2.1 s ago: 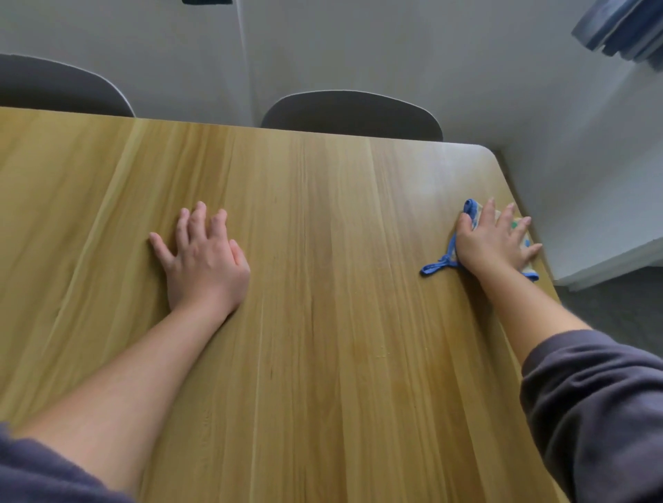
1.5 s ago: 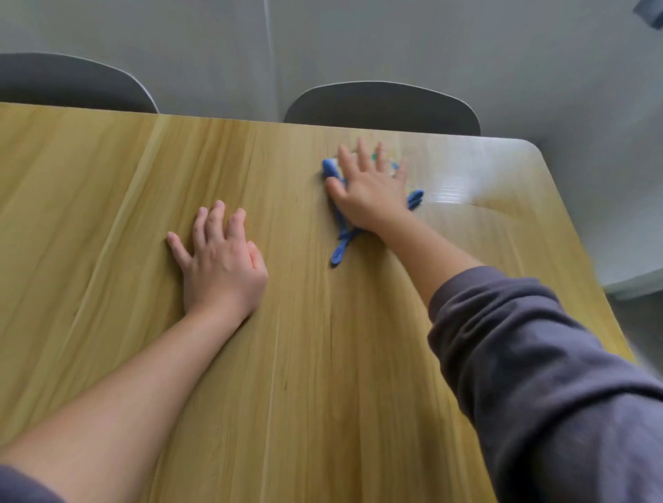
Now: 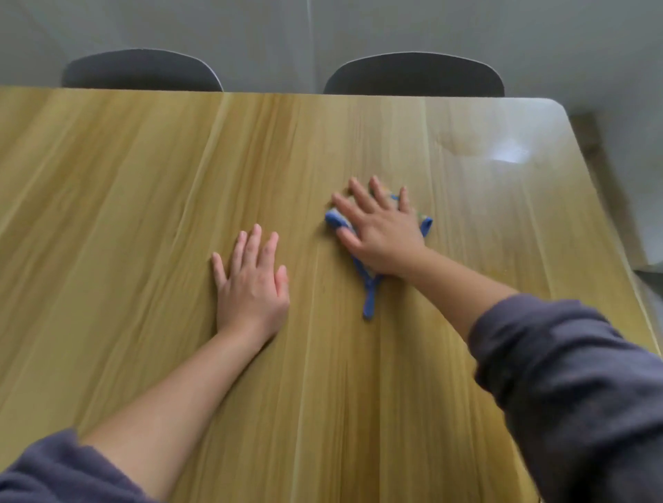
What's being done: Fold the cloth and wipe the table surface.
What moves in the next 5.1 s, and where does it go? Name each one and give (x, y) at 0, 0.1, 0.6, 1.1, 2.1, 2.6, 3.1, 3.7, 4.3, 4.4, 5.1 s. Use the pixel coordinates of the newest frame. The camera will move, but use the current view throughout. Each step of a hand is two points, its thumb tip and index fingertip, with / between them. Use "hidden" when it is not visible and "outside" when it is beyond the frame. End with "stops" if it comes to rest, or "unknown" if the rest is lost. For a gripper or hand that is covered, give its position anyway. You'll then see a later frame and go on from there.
polka-dot cloth with blue trim: (378, 230) (376, 211) (380, 407) (420, 373) outside outside outside outside outside outside (502, 435)
round dark floral trivet: hidden hidden outside outside outside outside (537, 492) outside stops
left hand: (282, 268)/(272, 233) (280, 267)/(271, 234) (289, 300)/(286, 260) (274, 449)/(276, 381) (310, 448)/(306, 407) (591, 498)/(548, 448) (486, 439)/(488, 433) (348, 494)/(349, 441) (370, 501)/(350, 441) (371, 502)/(351, 441) (402, 464)/(385, 414)
right hand: (337, 226)/(335, 194) (340, 203)/(342, 172) (340, 439)/(316, 383) (369, 356)/(381, 306) outside outside outside outside/(515, 441) outside/(633, 452) (602, 477)/(617, 419) (448, 424)/(446, 365)

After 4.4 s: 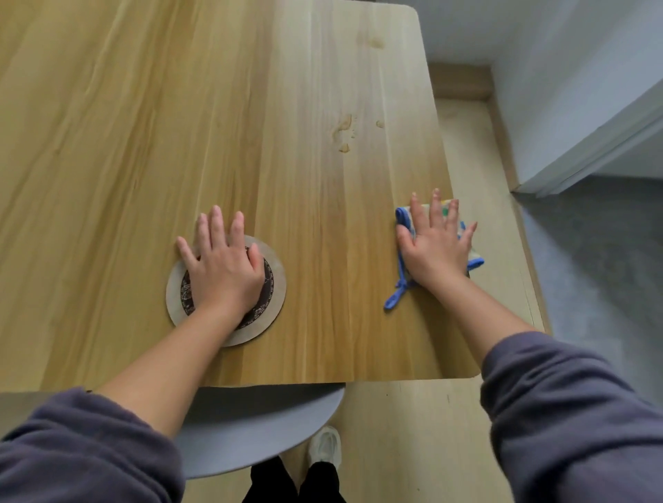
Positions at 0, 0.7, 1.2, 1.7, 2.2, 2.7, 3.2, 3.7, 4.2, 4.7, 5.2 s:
polka-dot cloth with blue trim: (437, 242) (340, 205) (338, 116) (336, 70) (324, 31) (388, 24) (379, 71) (355, 40) (407, 40) (393, 84) (357, 50)
left hand: (248, 244)/(235, 213) (266, 212)/(261, 198) (270, 123)/(257, 98) (286, 60)/(273, 39) stops
right hand: (401, 226)/(414, 196) (305, 201)/(306, 168) (307, 114)/(305, 88) (308, 62)/(305, 39) (298, 17)/outside (363, 12)/outside (354, 77)/(341, 57) (329, 30)/(325, 11) (382, 28)/(381, 10) (365, 86)/(357, 63) (331, 40)/(330, 21)

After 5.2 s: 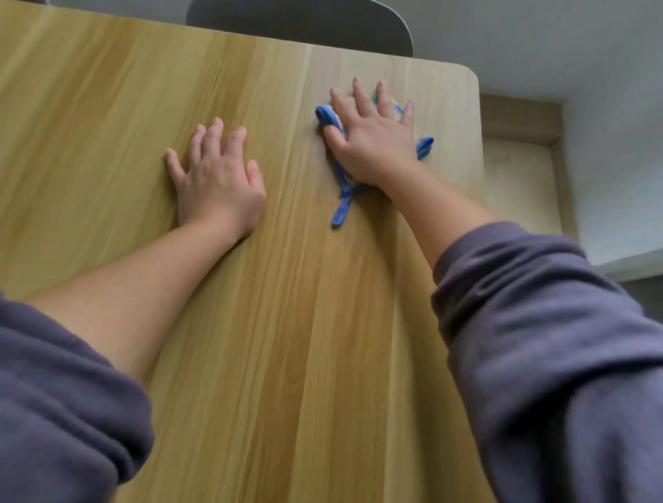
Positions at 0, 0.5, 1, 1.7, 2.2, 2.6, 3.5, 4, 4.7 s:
polka-dot cloth with blue trim: (373, 139) (350, 327) (426, 245) (440, 478) (453, 341) outside outside outside outside
left hand: (248, 161)/(236, 126) (248, 162)/(236, 129) (240, 344)/(239, 288) (235, 363)/(235, 300) (231, 354)/(223, 300) outside/(144, 443) outside/(122, 498) outside outside
right hand: (331, 126)/(334, 92) (300, 348)/(289, 287) (378, 234)/(380, 188) (375, 475)/(379, 395) (398, 321)/(414, 267) outside outside/(434, 479) outside outside

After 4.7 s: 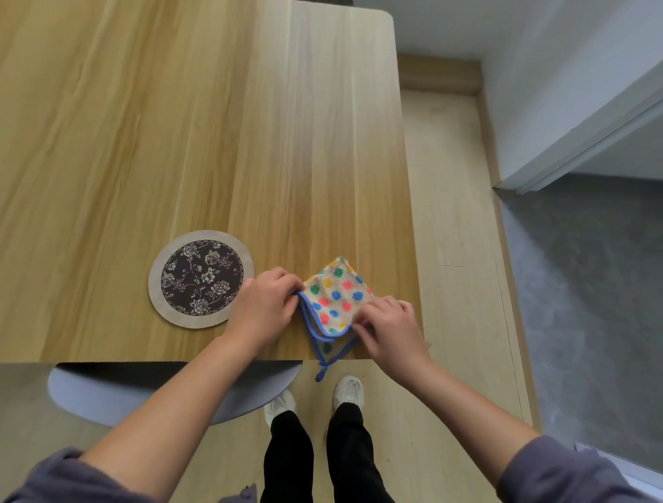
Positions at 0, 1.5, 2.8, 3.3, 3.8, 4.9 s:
polka-dot cloth with blue trim: (337, 303) (319, 284) (315, 303) (315, 320) (336, 276) (383, 264)
left hand: (296, 294)/(302, 290) (295, 279)/(299, 275) (280, 305)/(293, 297) (292, 302)/(299, 294) (299, 242)/(291, 218) (262, 220)/(259, 210)
right hand: (353, 325)/(357, 328) (354, 240)/(355, 236) (375, 309)/(373, 306) (312, 352)/(317, 323) (370, 257)/(385, 225) (356, 254)/(365, 223)

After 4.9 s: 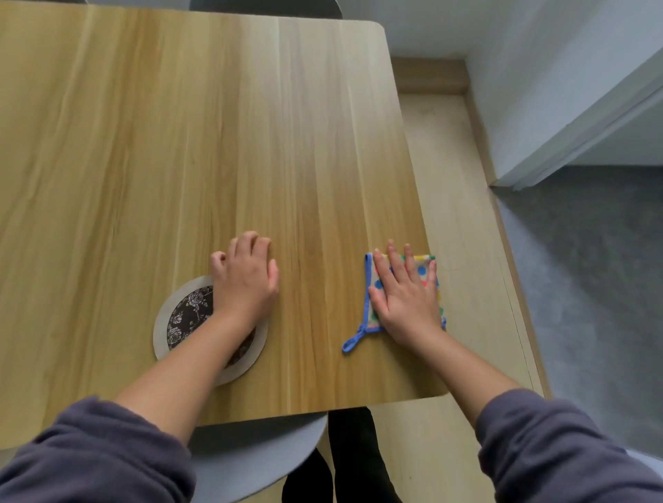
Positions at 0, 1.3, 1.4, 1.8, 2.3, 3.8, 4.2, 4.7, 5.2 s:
polka-dot cloth with blue trim: (402, 294) (336, 40) (297, 42) (288, 51) (325, 67) (371, 142) (301, 167) (370, 161) (370, 162)
round dark floral trivet: (210, 328) (210, 328) (210, 328) (210, 328) (210, 328) (210, 328) (210, 328) (210, 328) (225, 331)
left hand: (271, 258)/(266, 246) (240, 108)/(230, 90) (240, 106)/(230, 90) (241, 104)/(230, 89) (240, 108)/(230, 89) (231, 105)/(225, 86) (238, 123)/(233, 101) (249, 256)/(254, 249) (246, 275)/(253, 275)
right hand: (374, 285)/(378, 249) (319, 26)/(333, 11) (280, 28)/(290, 10) (263, 44)/(258, 26) (303, 55)/(308, 35) (348, 124)/(361, 104) (272, 160)/(274, 137) (345, 150)/(354, 127) (344, 149)/(354, 128)

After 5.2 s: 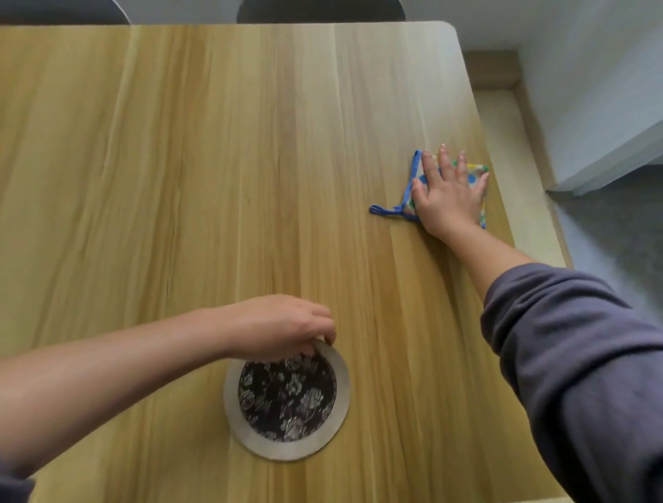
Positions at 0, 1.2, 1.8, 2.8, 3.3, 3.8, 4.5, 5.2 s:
polka-dot cloth with blue trim: (449, 193) (445, 190) (398, 209) (496, 274) (425, 322) (404, 381) (541, 430) (362, 444)
round dark floral trivet: (287, 394) (429, 71) stops
left hand: (319, 343)/(325, 341) (313, 183)/(315, 162) (298, 240)/(283, 209) (297, 242)/(283, 209) (308, 292)/(292, 255) (325, 349)/(308, 308) (322, 345)/(308, 305) (299, 341)/(297, 306)
right hand: (419, 179)/(428, 151) (416, 175)/(427, 147) (365, 204)/(365, 174) (467, 254)/(483, 224) (390, 321)/(388, 278) (366, 379)/(368, 330) (503, 413)/(511, 363) (322, 435)/(328, 384)

